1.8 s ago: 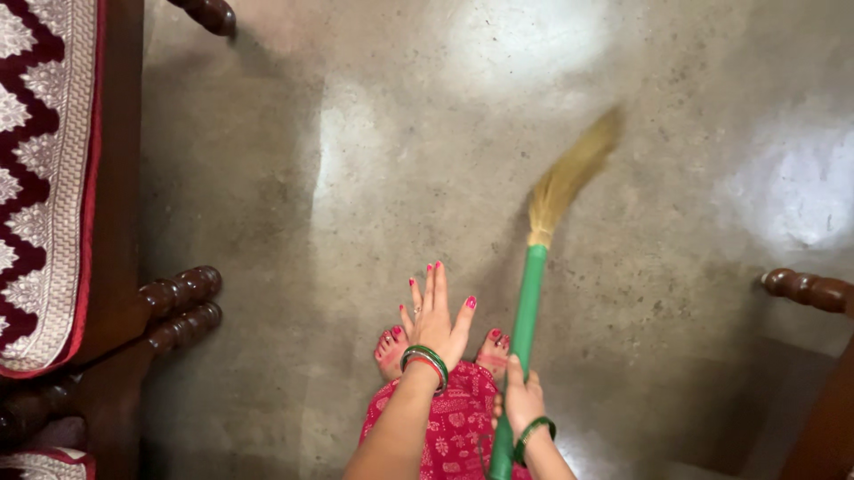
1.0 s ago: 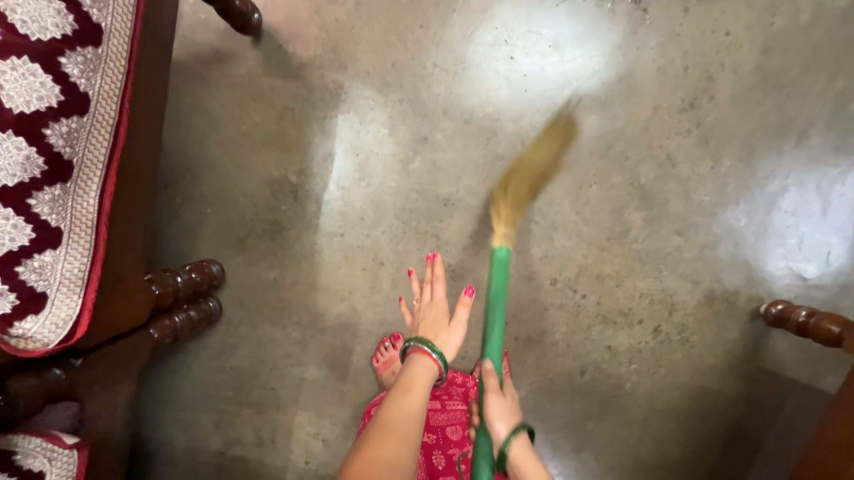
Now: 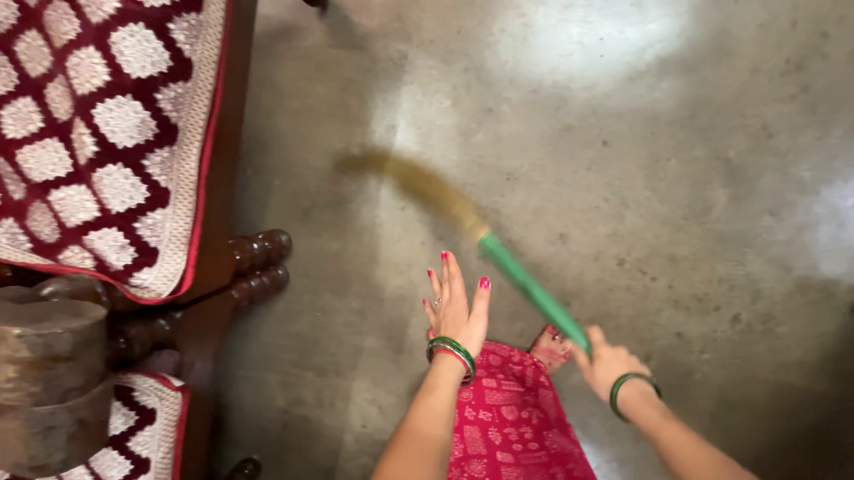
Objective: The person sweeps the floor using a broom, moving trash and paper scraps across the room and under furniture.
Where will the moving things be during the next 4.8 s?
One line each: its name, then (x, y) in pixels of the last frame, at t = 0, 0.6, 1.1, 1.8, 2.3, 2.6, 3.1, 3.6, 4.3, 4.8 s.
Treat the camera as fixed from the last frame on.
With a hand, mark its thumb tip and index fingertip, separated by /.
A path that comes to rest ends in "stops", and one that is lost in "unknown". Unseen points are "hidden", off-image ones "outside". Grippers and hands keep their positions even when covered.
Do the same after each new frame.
grass broom with green handle: (494, 249) (376, 283) (461, 173) (363, 156) (503, 169) (515, 221) (561, 390) (539, 415) (512, 445) (600, 320)
left hand: (488, 284)/(445, 253) (434, 287)/(392, 261) (402, 278)/(363, 252) (351, 269)/(309, 253) (409, 255)/(370, 222) (421, 288)/(389, 249) (433, 382)/(428, 339) (354, 330)/(354, 293) (430, 341)/(435, 300) (507, 330)/(506, 291)
right hand: (567, 346)/(590, 336) (452, 350)/(473, 340) (485, 295)/(509, 284) (404, 241)/(426, 245) (510, 300)/(532, 298) (503, 347)/(518, 345) outside/(452, 479) unknown

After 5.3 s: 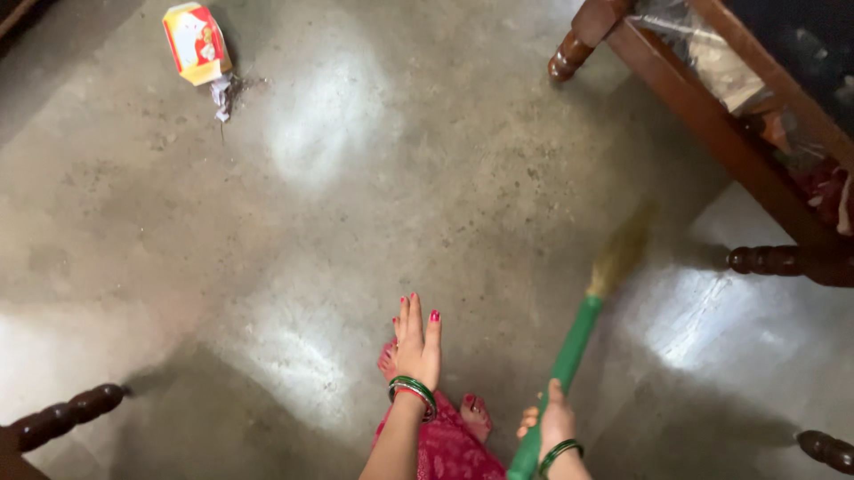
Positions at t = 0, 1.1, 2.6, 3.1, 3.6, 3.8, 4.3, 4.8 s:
grass broom with green handle: (588, 309) (485, 210) (439, 31) (437, 8) (284, 6) outside outside outside
left hand: (437, 318)/(412, 296) (358, 238)/(344, 230) (401, 110)/(382, 119) (375, 83)/(361, 94) (302, 60)/(294, 78) (302, 40)/(294, 62) outside/(300, 14) outside
right hand: (555, 380)/(539, 395) (458, 277)/(451, 300) (464, 119)/(469, 142) (443, 78)/(456, 103) (328, 55)/(344, 81) (356, 40)/(365, 64) outside outside

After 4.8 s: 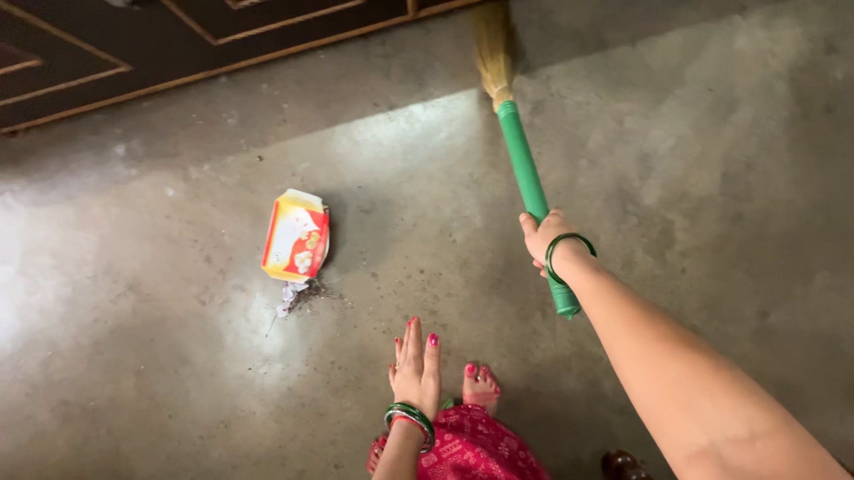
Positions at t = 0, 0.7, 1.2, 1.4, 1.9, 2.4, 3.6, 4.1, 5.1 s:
grass broom with green handle: (510, 117) (381, 249) (296, 316) (299, 348) (365, 439) (261, 417) (357, 476) outside outside
red and yellow cardboard box: (296, 236) (296, 236) (296, 236) (296, 236) (296, 236) (202, 299) (93, 328) stops
bunch of white paper scraps: (292, 296) (292, 296) (292, 296) (292, 296) (292, 296) (245, 333) (162, 332) stops
left hand: (436, 341)/(414, 319) (391, 389)/(369, 362) (318, 470)/(301, 440) outside/(287, 453) outside outside outside outside outside
right hand: (522, 215)/(542, 229) (447, 337)/(471, 329) (352, 410)/(382, 397) (367, 469)/(396, 461) outside outside outside outside outside

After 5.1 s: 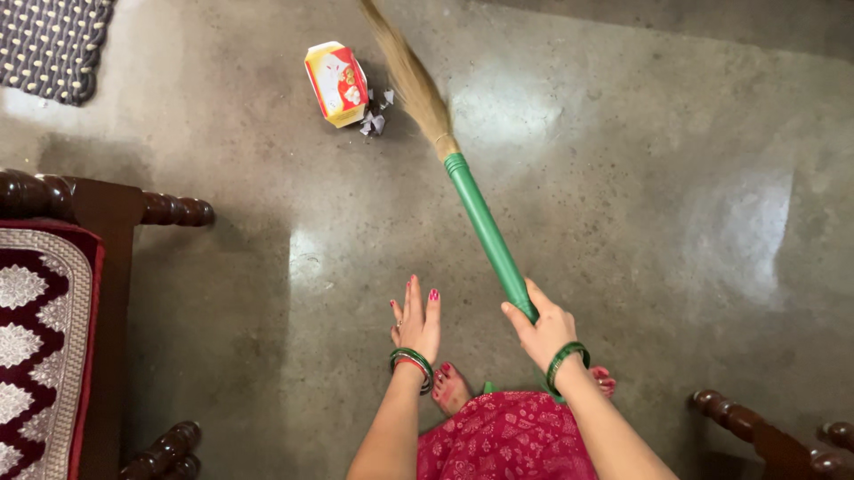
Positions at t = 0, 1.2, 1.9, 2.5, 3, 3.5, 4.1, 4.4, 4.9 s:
grass broom with green handle: (459, 171) (489, 204) (514, 153) (632, 152) (643, 119) (725, 31) (528, 14) (496, 15) (519, 16)
left hand: (437, 296)/(412, 277) (445, 298)/(421, 280) (516, 231)/(487, 222) (561, 185)/(529, 180) (577, 157)/(544, 154) (575, 105)/(545, 106) (521, 75)/(493, 84) (521, 57)/(490, 71) (532, 57)/(491, 77)
right hand: (506, 308)/(525, 277) (504, 323)/(499, 340) (554, 257)/(547, 271) (617, 229)/(606, 252) (636, 218)/(622, 240) (699, 99)/(689, 126) (570, 87)/(586, 100) (575, 78)/(586, 97) (656, 29)/(660, 30)

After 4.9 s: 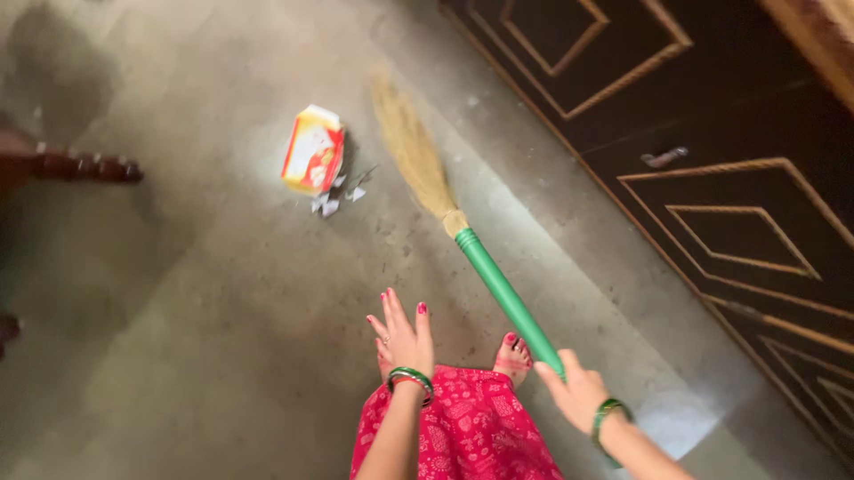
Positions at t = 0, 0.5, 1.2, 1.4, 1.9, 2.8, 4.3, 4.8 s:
grass broom with green handle: (470, 243) (447, 337) (406, 244) (399, 220) (401, 163) (380, 155) (370, 363) (384, 301)
red and yellow cardboard box: (312, 151) (312, 151) (312, 151) (309, 118) hidden hidden hidden hidden
bunch of white paper scraps: (332, 200) (332, 200) (332, 200) (346, 155) (370, 74) hidden (373, 83) (373, 83)
left hand: (424, 308)/(389, 289) (415, 334)/(379, 322) (402, 310)/(362, 299) (398, 305)/(358, 294) unknown
right hand: (541, 367)/(553, 361) (553, 362)/(566, 344) (491, 302)/(509, 286) (477, 283)/(498, 271) (480, 261)/(499, 263) (468, 239)/(472, 260) (480, 391)/(474, 354) (477, 341)/(482, 309)

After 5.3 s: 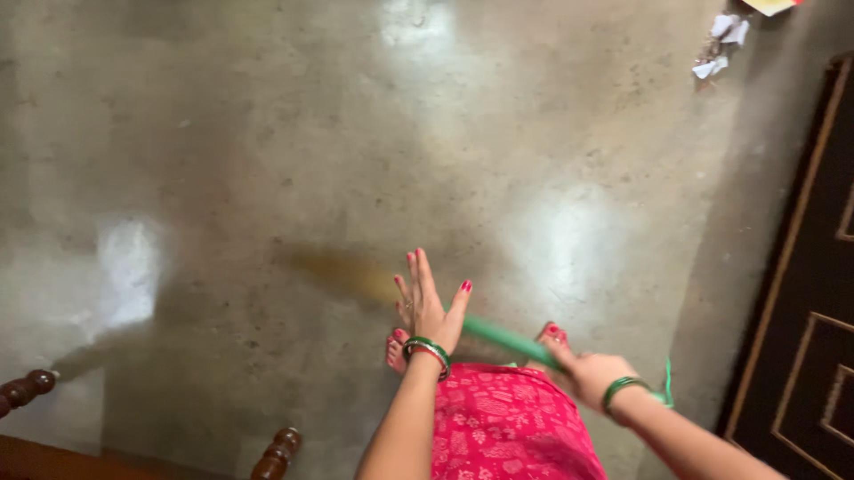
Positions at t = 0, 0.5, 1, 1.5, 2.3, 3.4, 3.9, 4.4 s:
grass broom with green handle: (460, 321) (299, 290) (480, 144) (305, 303) (377, 26) (171, 175) outside (270, 13)
left hand: (468, 287)/(414, 250) (345, 307)/(295, 281) (341, 275)/(291, 245) (301, 272)/(252, 252) (326, 153)/(272, 134) (198, 100)/(156, 80) (98, 23)/(60, 10) (211, 41)/(173, 12)
right hand: (551, 375)/(549, 341) (375, 346)/(387, 316) (479, 251)/(498, 246) (364, 325)/(376, 301) (402, 127)/(426, 127) (246, 210)/(265, 195) (129, 60)/(172, 62) (283, 110)/(318, 119)

